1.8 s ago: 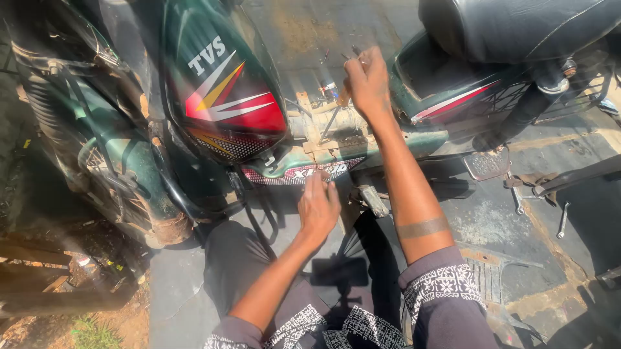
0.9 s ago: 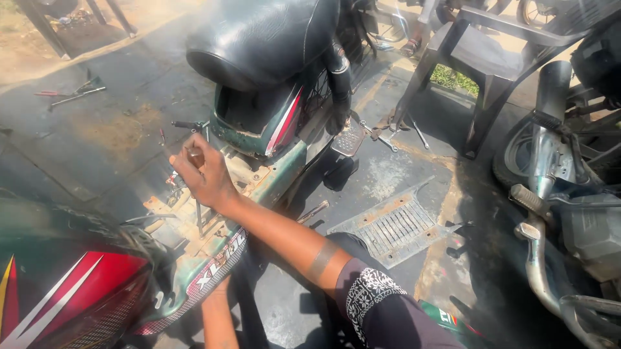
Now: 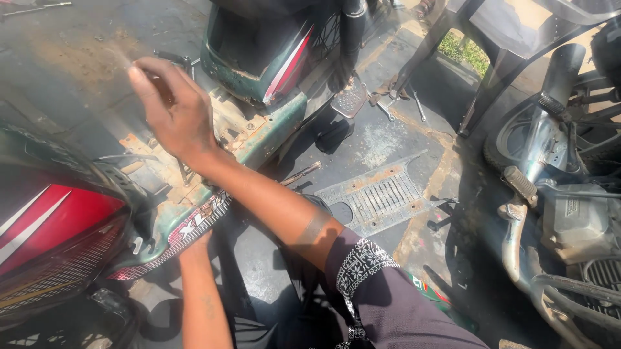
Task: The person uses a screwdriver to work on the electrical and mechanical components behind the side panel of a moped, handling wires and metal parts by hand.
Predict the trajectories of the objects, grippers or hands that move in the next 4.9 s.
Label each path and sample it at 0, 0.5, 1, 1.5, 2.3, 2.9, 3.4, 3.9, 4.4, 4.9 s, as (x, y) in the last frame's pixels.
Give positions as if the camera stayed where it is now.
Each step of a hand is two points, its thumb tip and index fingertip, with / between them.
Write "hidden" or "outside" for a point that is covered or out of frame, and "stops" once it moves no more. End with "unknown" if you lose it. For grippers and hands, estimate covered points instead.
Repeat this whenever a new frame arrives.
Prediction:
orange-handled screwdriver: (171, 131) (134, 162) (113, 164) (146, 145) (164, 139) (150, 146) (188, 133) (269, 96) (255, 97) (247, 96)
left hand: (187, 200)/(191, 190) (183, 205)/(188, 195) (178, 204)/(184, 193) (178, 203)/(185, 193) (187, 203)/(197, 193) (187, 209)/(196, 195) (266, 244)/(268, 236) (258, 154)/(250, 132) (238, 154)/(246, 134) (237, 156)/(248, 136)
right hand: (143, 83)/(147, 74) (85, 116)/(122, 156) (57, 111)/(83, 150) (102, 90)/(122, 133) (123, 103)/(164, 93) (148, 135)/(133, 116) (178, 118)/(185, 75) (264, 78)/(277, 39) (242, 77)/(258, 42) (237, 74)/(245, 41)

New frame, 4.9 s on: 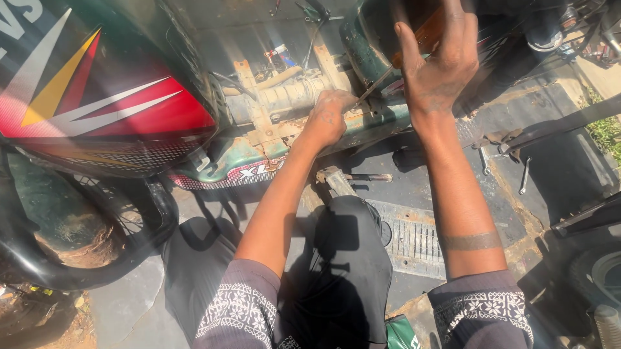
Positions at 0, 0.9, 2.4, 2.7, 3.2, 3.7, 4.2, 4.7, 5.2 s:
orange-handled screwdriver: (398, 60) (400, 46) (405, 49) (404, 62) (404, 53) (409, 63) stops
left hand: (335, 115)/(356, 101) (336, 110)/(358, 95) (349, 106)/(355, 98) (349, 105)/(357, 97) (353, 106)/(356, 98) (353, 112)/(347, 93) stops
right hand: (402, 31)/outside (407, 3)/outside outside outside outside outside/(425, 5) outside/(423, 7) outside/(419, 1) outside/(422, 2)

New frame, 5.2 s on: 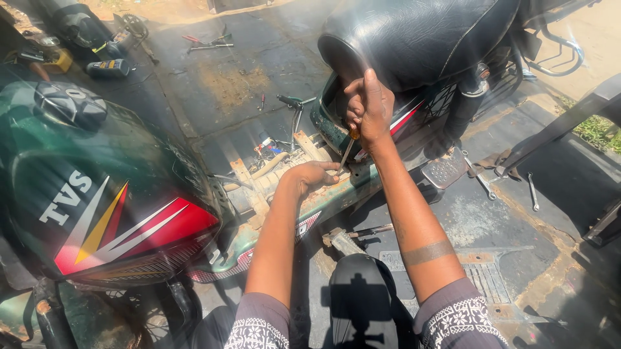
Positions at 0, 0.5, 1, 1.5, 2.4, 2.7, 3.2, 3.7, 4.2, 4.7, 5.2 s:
orange-handled screwdriver: (353, 134) (356, 131) (355, 133) (353, 131) (364, 142) (341, 135) (346, 142) (346, 136) (346, 136) (337, 136) (352, 131)
left hand: (336, 180)/(338, 166) (336, 180)/(339, 165) (336, 184)/(339, 167) (338, 182)/(339, 167) (344, 176)/(339, 168) (331, 175)/(324, 165) (339, 179)/(331, 164) (337, 177)/(329, 165) (338, 175)/(329, 162) (330, 176)/(325, 164) (339, 173)/(333, 162)
right hand: (372, 70)/(350, 93) (376, 70)/(353, 93) (373, 71)/(348, 91) (365, 75)/(354, 99) (389, 79)/(380, 77) (343, 78)/(331, 108) (342, 93)/(339, 118) (342, 83)/(338, 110) (341, 86)/(340, 109) (329, 76)/(318, 109) (366, 66)/(349, 90)

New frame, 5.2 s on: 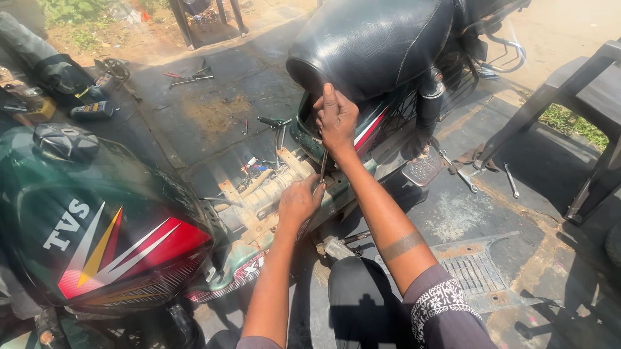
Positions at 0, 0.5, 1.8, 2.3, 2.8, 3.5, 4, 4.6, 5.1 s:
orange-handled screwdriver: (326, 145) (323, 149) (322, 149) (326, 145) (313, 150) (324, 147) stops
left hand: (323, 187)/(317, 177) (319, 192)/(313, 177) (323, 191)/(316, 180) (325, 189)/(316, 179) (313, 196)/(306, 187) (320, 190)/(313, 179) (322, 188)/(314, 178) (318, 192)/(308, 178) (320, 190)/(311, 183)
right hand: (328, 87)/(318, 109) (316, 87)/(309, 108) (315, 93)/(304, 114) (315, 98)/(319, 119) (293, 127)/(300, 118) (320, 138)/(310, 117) (305, 123)/(319, 119) (299, 117)/(311, 117) (313, 101)/(308, 124)

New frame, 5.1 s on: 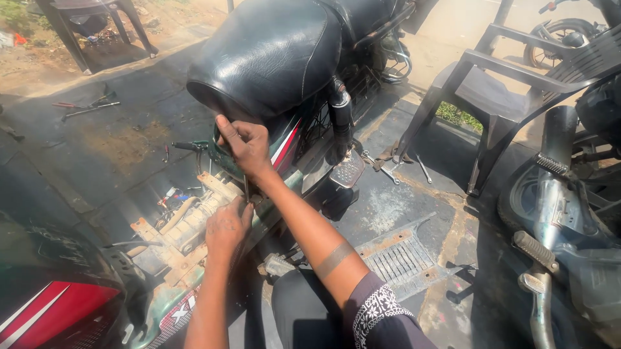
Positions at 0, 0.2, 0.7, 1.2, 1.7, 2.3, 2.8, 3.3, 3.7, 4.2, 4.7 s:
orange-handled screwdriver: (244, 168) (245, 166) (246, 164) (251, 168) (247, 169) (261, 164) (241, 168) (246, 167) (232, 169) (249, 170) (245, 166)
right hand: (222, 122)/(222, 145) (236, 111)/(230, 145) (238, 108)/(227, 132) (252, 111)/(238, 135) (232, 113)/(230, 146) (269, 102)/(259, 133) (218, 119)/(224, 149) (227, 131)/(247, 134) (205, 158)/(227, 149) (251, 167)/(248, 145) (248, 161)/(233, 144)

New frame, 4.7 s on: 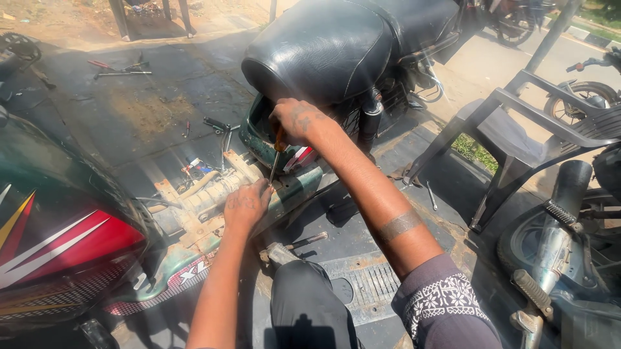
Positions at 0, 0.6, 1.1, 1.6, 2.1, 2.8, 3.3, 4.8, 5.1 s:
right hand: (283, 141)/(272, 122) (277, 149)/(269, 136) (269, 141)/(260, 127) (288, 94)/(276, 117) (274, 96)/(263, 109) (278, 85)/(271, 108) (275, 134)/(292, 117) (278, 92)/(273, 120) (292, 91)/(280, 117)

